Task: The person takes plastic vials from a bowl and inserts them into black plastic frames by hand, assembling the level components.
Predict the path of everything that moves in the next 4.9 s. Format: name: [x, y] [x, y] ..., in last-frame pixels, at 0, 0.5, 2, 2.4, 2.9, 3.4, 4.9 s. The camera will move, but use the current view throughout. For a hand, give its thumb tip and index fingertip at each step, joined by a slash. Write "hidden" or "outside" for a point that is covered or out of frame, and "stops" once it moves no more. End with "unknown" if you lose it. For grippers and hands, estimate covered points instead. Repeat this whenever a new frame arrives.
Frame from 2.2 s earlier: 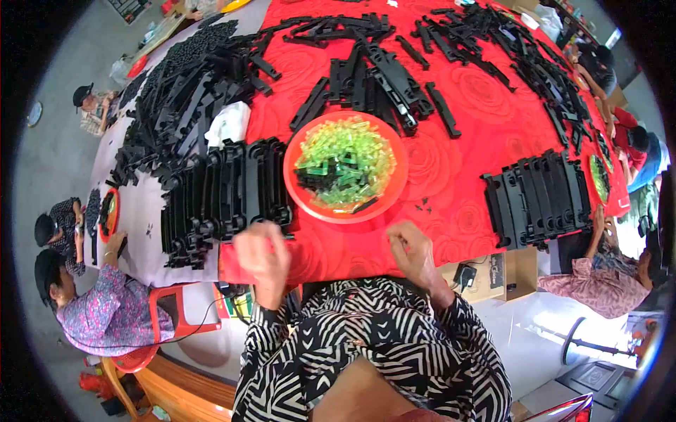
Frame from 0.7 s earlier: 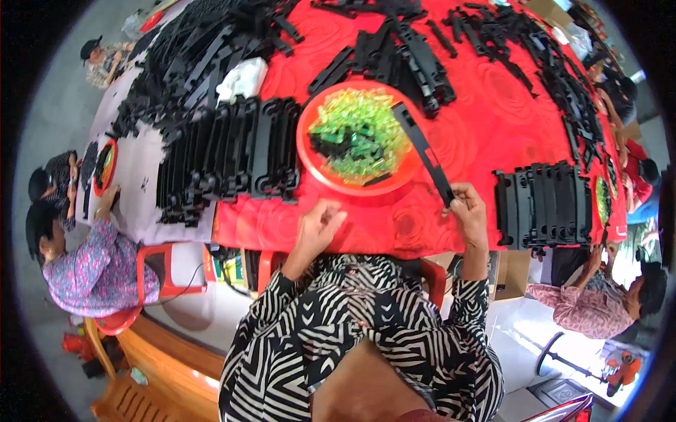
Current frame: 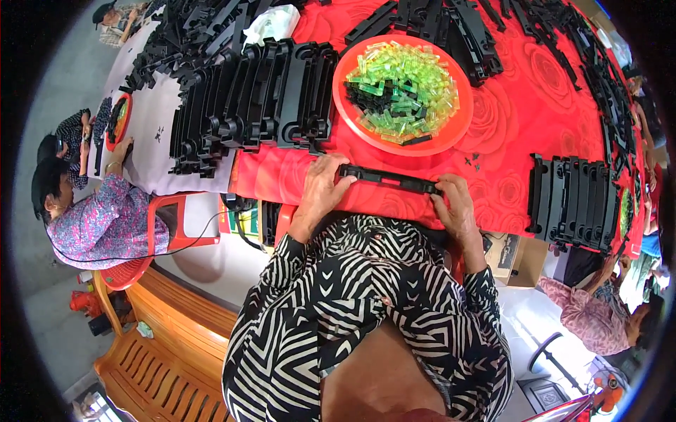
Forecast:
left hand: [352, 179]/[346, 162] [369, 181]/[363, 155] [376, 183]/[371, 164] [374, 190]/[370, 167] [374, 195]/[373, 178] [386, 195]/[385, 181] [379, 192]/[385, 182]
right hand: [436, 197]/[439, 186] [438, 194]/[441, 179] [402, 137]/[406, 136] [418, 186]/[418, 180] [400, 195]/[397, 187] [397, 200]/[391, 185] [412, 204]/[410, 181]

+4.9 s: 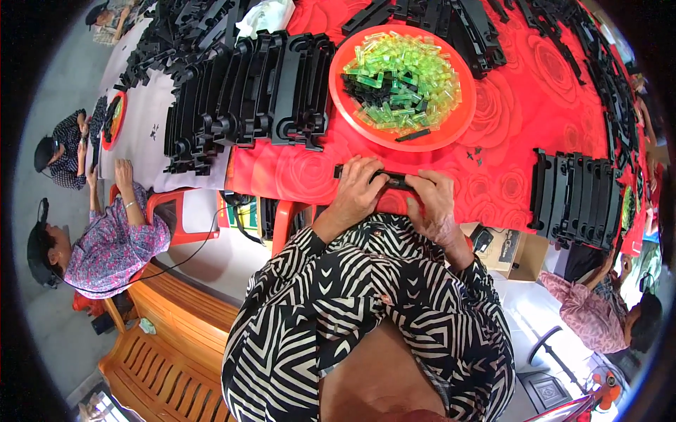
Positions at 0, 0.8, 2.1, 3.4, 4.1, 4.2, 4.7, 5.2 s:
long black plastic level frame: [390, 179] [387, 184] [399, 204] [397, 199] [393, 184] [392, 182] stops
small green plastic vial: hidden [387, 186] [391, 210] [394, 207] [392, 194] [392, 192] [391, 184] [391, 182]
left hand: [378, 187]/[384, 177] [377, 187]/[372, 166] [393, 219]/[397, 213] [394, 221]/[391, 207] [384, 202]/[386, 187] [382, 197]/[381, 178] [377, 195]/[384, 175] [372, 195]/[382, 181]
right hand: [412, 200]/[410, 177] [401, 194]/[397, 182] [416, 207]/[411, 200] [406, 210]/[401, 196] [395, 206]/[397, 191] [393, 202]/[396, 187] [394, 189]/[396, 177] [393, 188]/[395, 177]

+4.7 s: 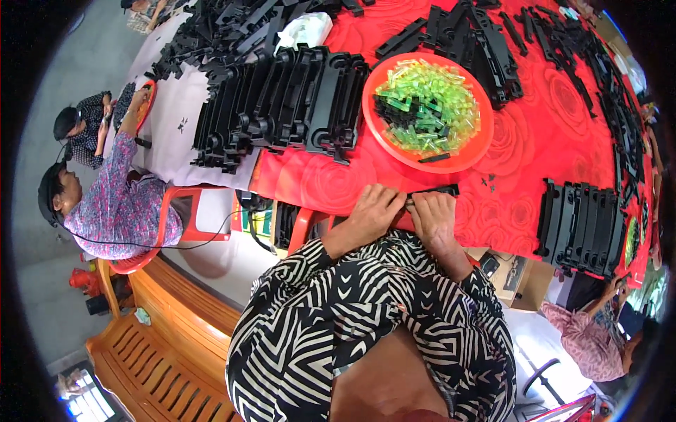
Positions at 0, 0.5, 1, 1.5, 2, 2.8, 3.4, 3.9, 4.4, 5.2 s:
right hand: [411, 207]/[414, 195] [410, 206]/[413, 195] [432, 212]/[438, 189] [424, 217]/[425, 191] [420, 216]/[417, 191] [410, 210]/[413, 193] [410, 209]/[409, 195] [406, 204]/[407, 191] [405, 207]/[404, 193] [423, 209]/[430, 189]

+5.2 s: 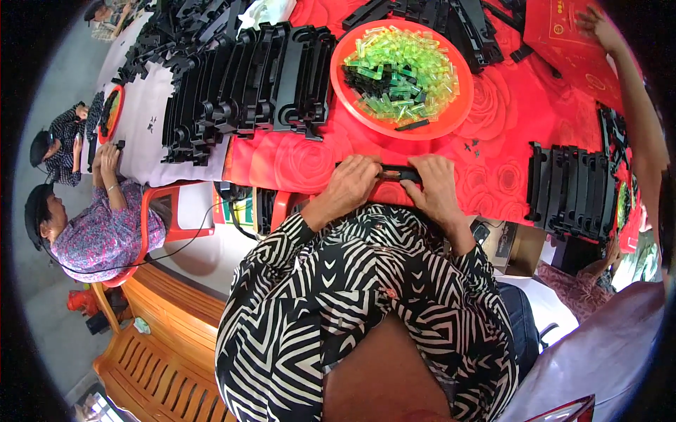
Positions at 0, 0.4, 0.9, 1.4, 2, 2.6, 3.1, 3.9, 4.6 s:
left hand: [373, 179]/[377, 169] [368, 179]/[371, 156] [367, 183]/[364, 154] [364, 181]/[361, 157] [363, 181]/[364, 160] [364, 180]/[364, 161] [366, 179]/[364, 159] [370, 173]/[367, 153] [372, 173]/[368, 153]
right hand: [406, 181]/[412, 159] [403, 185]/[408, 162] [383, 193]/[381, 165] [379, 194]/[379, 168] [371, 201]/[372, 172] [366, 204]/[370, 172] [397, 202]/[395, 190] [471, 154]/[473, 147] [418, 123]/[424, 120]

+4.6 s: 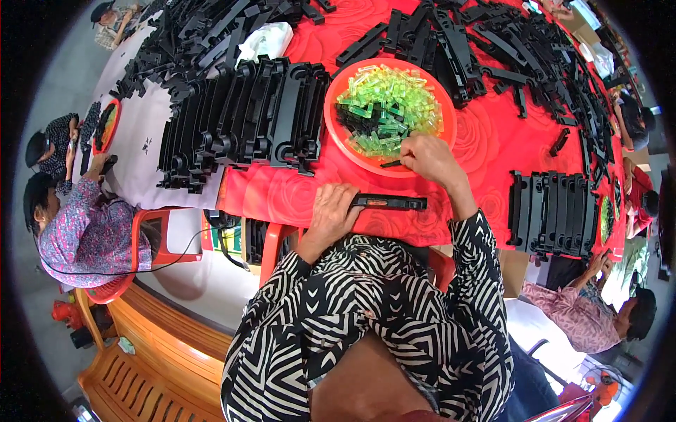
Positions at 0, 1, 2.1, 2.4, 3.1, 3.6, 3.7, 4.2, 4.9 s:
small black plastic cover strip: [395, 162] [395, 171] [377, 226] [378, 226] [374, 200] stops
left hand: [359, 206]/[356, 188] [364, 198]/[355, 177] [364, 222]/[367, 226] [366, 222]/[368, 226] [354, 214]/[356, 202] [358, 215]/[360, 201] [358, 215]/[359, 202] [358, 214]/[361, 201] [363, 214]/[366, 202]
right hand: [403, 158]/[409, 155] [403, 169]/[412, 167] [390, 232]/[389, 224] [391, 232]/[390, 224] [396, 211]/[397, 203] [389, 211]/[389, 206] [389, 213]/[388, 208] [389, 214]/[384, 209] [389, 212]/[389, 209]

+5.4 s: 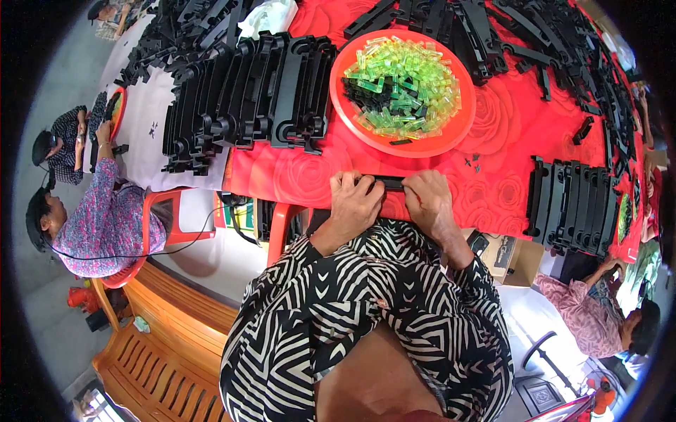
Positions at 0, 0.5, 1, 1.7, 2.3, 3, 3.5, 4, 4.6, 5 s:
left hand: [380, 197]/[381, 185] [381, 197]/[382, 184] [381, 198]/[383, 185] [381, 198]/[385, 182] [386, 195]/[390, 183] [376, 194]/[381, 181] [376, 179]/[375, 169] [375, 181]/[371, 173] [376, 184]/[372, 169] [377, 189]/[370, 177]
right hand: [408, 190]/[408, 184] [412, 196]/[405, 185] [417, 195]/[414, 182] [412, 198]/[410, 184] [419, 194]/[414, 183] [409, 200]/[398, 184] [404, 198]/[398, 185] [403, 198]/[397, 185] [399, 203]/[396, 189] [401, 196]/[398, 186]

